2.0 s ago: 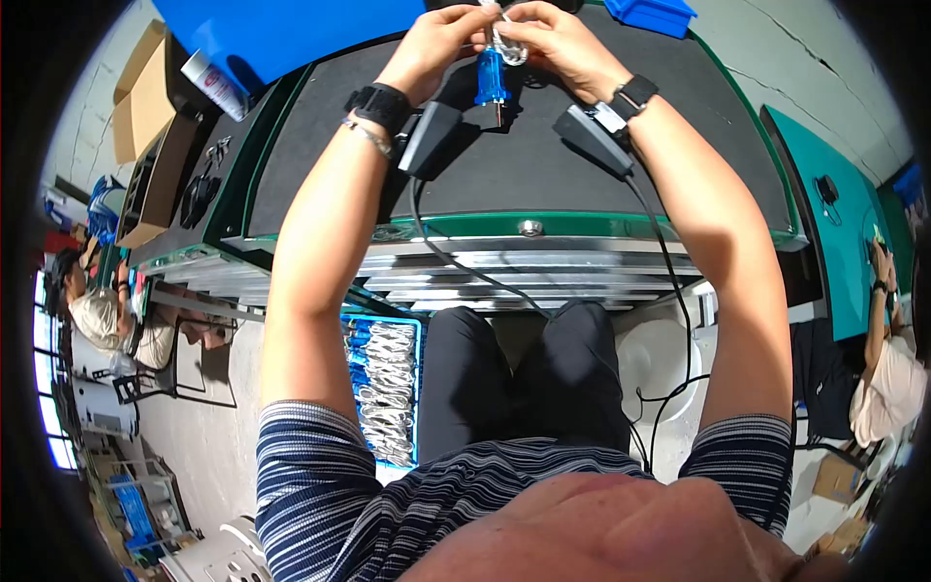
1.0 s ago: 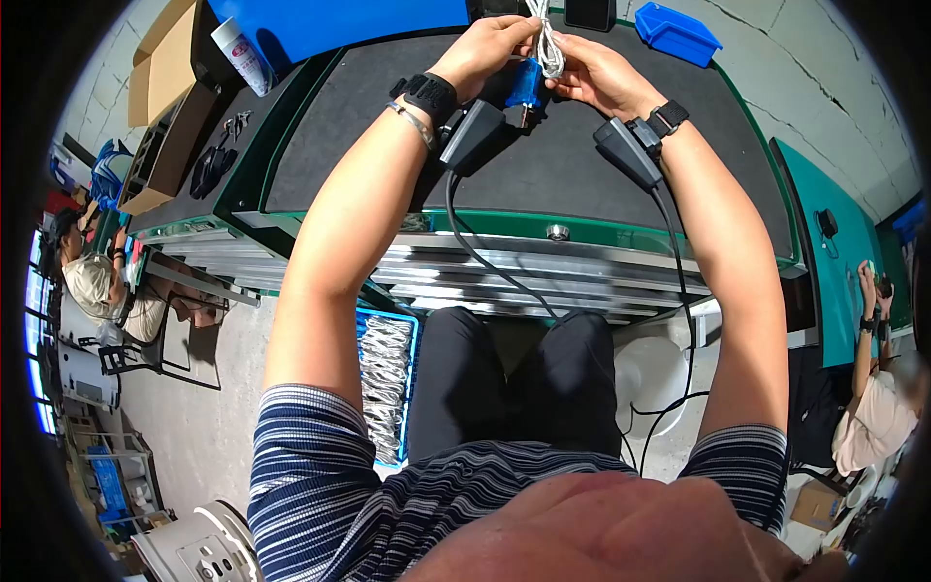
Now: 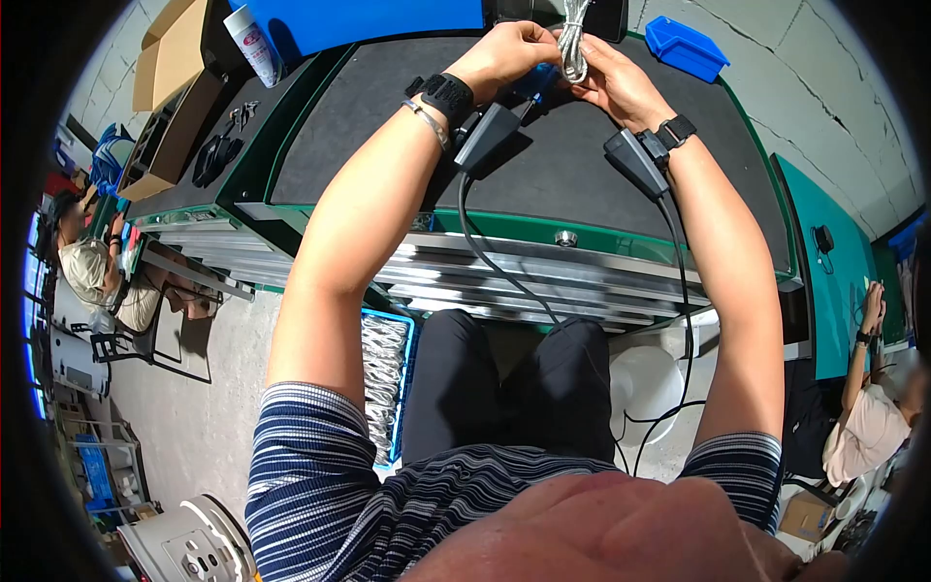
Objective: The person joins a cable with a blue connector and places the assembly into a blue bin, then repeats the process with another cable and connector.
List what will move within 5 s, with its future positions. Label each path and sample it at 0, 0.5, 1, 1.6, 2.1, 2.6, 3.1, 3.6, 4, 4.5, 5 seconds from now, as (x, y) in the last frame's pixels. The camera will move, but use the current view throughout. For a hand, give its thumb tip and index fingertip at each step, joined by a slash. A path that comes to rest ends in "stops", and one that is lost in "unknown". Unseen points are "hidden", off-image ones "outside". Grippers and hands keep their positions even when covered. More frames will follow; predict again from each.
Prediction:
left hand: (563, 57)/(558, 55) (572, 58)/(566, 51) (567, 59)/(563, 51) (564, 60)/(562, 52) (557, 58)/(557, 53) (565, 64)/(557, 51) (574, 54)/(551, 43) (570, 42)/(560, 27) (580, 51)/(569, 37) (563, 28)/(560, 25) (602, 74)/(593, 57)
right hand: (581, 42)/(554, 36) (570, 41)/(560, 50) (576, 46)/(559, 42) (569, 52)/(561, 51) (567, 50)/(557, 54) (569, 48)/(565, 52) (571, 45)/(569, 51) (573, 36)/(573, 23) (591, 24)/(565, 27) (583, 28)/(562, 25) (592, 21)/(575, 23)

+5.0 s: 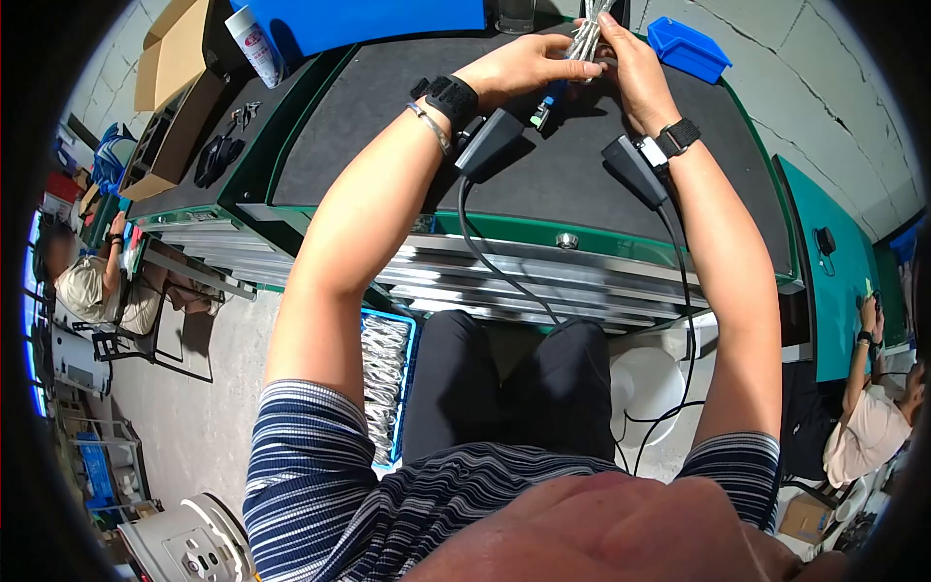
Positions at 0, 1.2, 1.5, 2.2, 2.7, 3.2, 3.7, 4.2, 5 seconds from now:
coiled silver cable with blue connector: (583, 44) (560, 40) (558, 41) (562, 45) (567, 38) (577, 35) (590, 46) (591, 45) (585, 39)
small adapter with green terminal block: (540, 116) (537, 117) (539, 116) (538, 114) (542, 114) (521, 108) (526, 128) stops
left hand: (603, 76)/(595, 58) (586, 60)/(580, 59) (581, 63)/(577, 54) (587, 73)/(576, 55) (589, 53)/(590, 43) (591, 38)/(596, 50) (610, 67)/(607, 64) (603, 61)/(604, 73) (592, 44)/(598, 70)
right hand: (594, 22)/(577, 25) (586, 30)/(578, 31) (571, 45)/(571, 40) (575, 44)/(561, 47) (582, 34)/(568, 38) (603, 17)/(590, 31) (615, 14)/(600, 26) (609, 18)/(596, 29) (610, 16)/(591, 28)

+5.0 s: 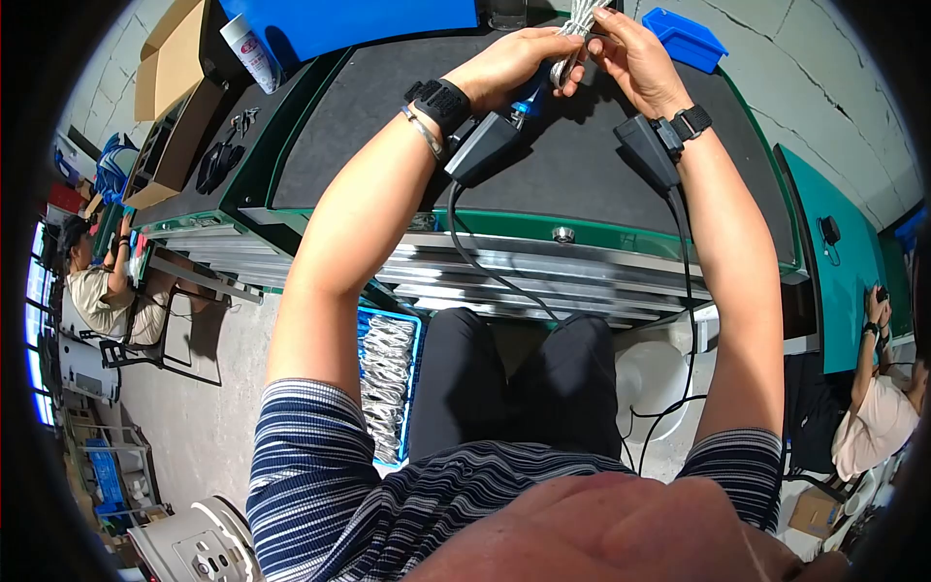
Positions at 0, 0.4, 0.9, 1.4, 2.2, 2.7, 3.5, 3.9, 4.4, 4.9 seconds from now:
coiled silver cable with blue connector: (573, 32) (588, 34) (587, 41) (578, 38) (581, 38) (581, 36) (594, 46) (595, 38) (593, 36) (587, 30)
left hand: (581, 36)/(588, 62) (591, 42)/(596, 63) (592, 44)/(598, 62) (595, 52)/(587, 54) (596, 55)/(594, 70) (594, 60)/(601, 74) (608, 84)/(603, 80) (602, 52)/(607, 75) (611, 61)/(616, 68) (581, 20)/(593, 61)
right hand: (597, 7)/(579, 20) (604, 3)/(593, 16) (598, 7)/(592, 23) (592, 3)/(580, 20) (612, 3)/(578, 15) outside/(556, 11) outside/(601, 9) outside/(594, 4) outside outside

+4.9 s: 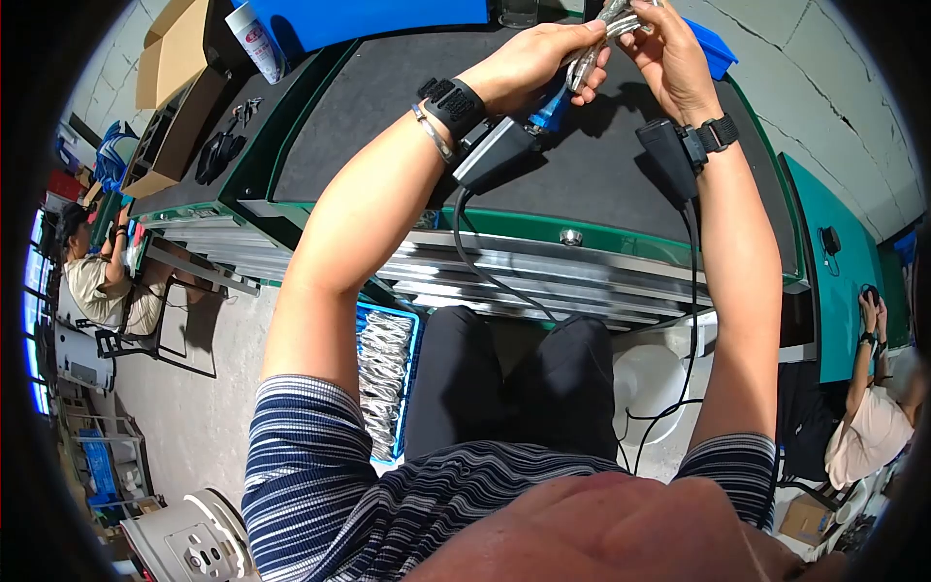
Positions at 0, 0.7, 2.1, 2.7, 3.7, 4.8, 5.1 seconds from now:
coiled silver cable with blue connector: (604, 32) (605, 24) (597, 28) (599, 23) (549, 50) (559, 54) (561, 65)
left hand: (599, 22)/(608, 64) (602, 25)/(604, 44) (593, 15)/(615, 53) (597, 12)/(612, 57) (556, 52)/(525, 54) (551, 89)/(537, 67) (542, 89)/(535, 71)
right hand: outside (620, 8)/outside outside outside (564, 52)/(566, 58) (590, 42)/(601, 47) (574, 72)/(575, 54)

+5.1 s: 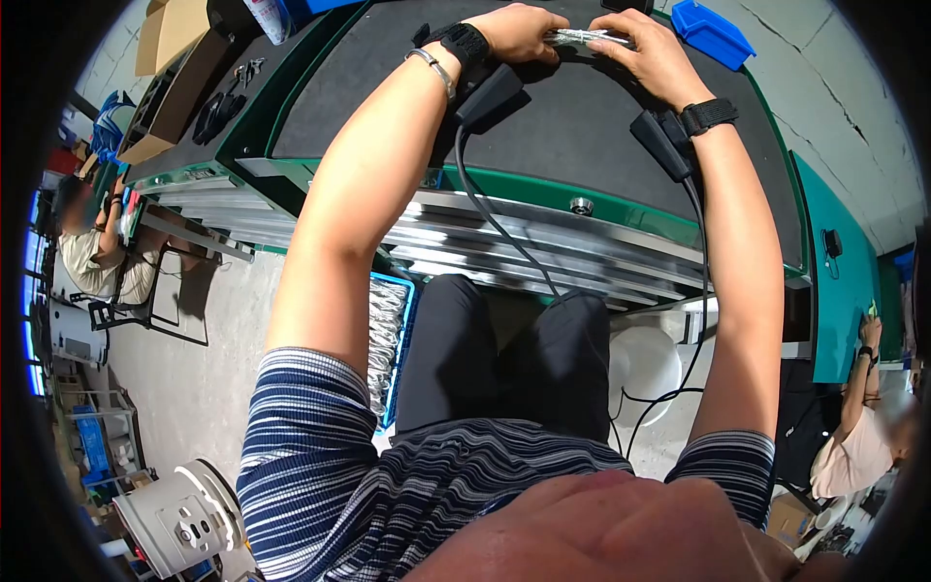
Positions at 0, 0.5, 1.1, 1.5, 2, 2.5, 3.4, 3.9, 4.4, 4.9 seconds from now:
coiled silver cable with blue connector: (579, 36) (579, 43) (578, 46) (582, 43) (610, 8) (594, 19) (599, 10) (610, 17) (600, 19) (603, 13)
left hand: (558, 58)/(551, 41) (559, 58)/(559, 37) (577, 56)/(559, 47) (577, 55)/(558, 45) outside outside/(595, 11) (613, 9)/(629, 24) (628, 43)/(608, 59) (611, 58)/(593, 53) (609, 46)/(590, 46)
right hand: (593, 44)/(595, 27) (590, 39)/(593, 56) (586, 46)/(588, 55) (588, 55)/(594, 49) (605, 13)/(593, 28) (590, 13)/(568, 27) outside outside/(605, 3) outside/(616, 16) outside/(623, 16)

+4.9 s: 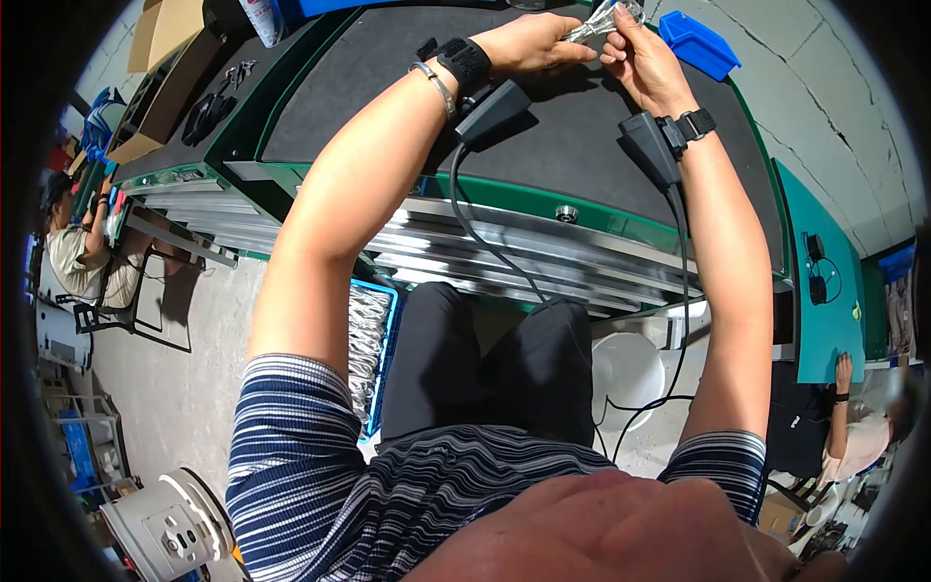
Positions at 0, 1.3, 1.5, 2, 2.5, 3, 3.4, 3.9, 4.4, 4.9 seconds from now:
coiled silver cable with blue connector: (594, 25) (602, 31) (601, 29) (603, 25) (635, 10) (616, 29) (608, 38) (604, 45) (616, 37) (617, 41)
small adapter with green terminal block: hidden hidden hidden hidden hidden (555, 5) (559, 20) (568, 29) (573, 24) (578, 19)
left hand: (597, 58)/(579, 57) (605, 51)/(584, 53) (602, 51)/(581, 52) (605, 48)/(587, 59) (609, 40)/outside (578, 23)/(569, 1) (571, 42)/(560, 7) (572, 48)/(570, 20) outside (579, 38)/(583, 11)
right hand: (621, 8)/(613, 28) (621, 18)/(606, 21) (621, 17)/(598, 14) (619, 13)/(589, 11) (612, 20)/(623, 19) (587, 39)/(614, 5) (590, 48)/(604, 14) (585, 53)/(595, 26) (602, 45)/(609, 28) (602, 48)/(607, 19)

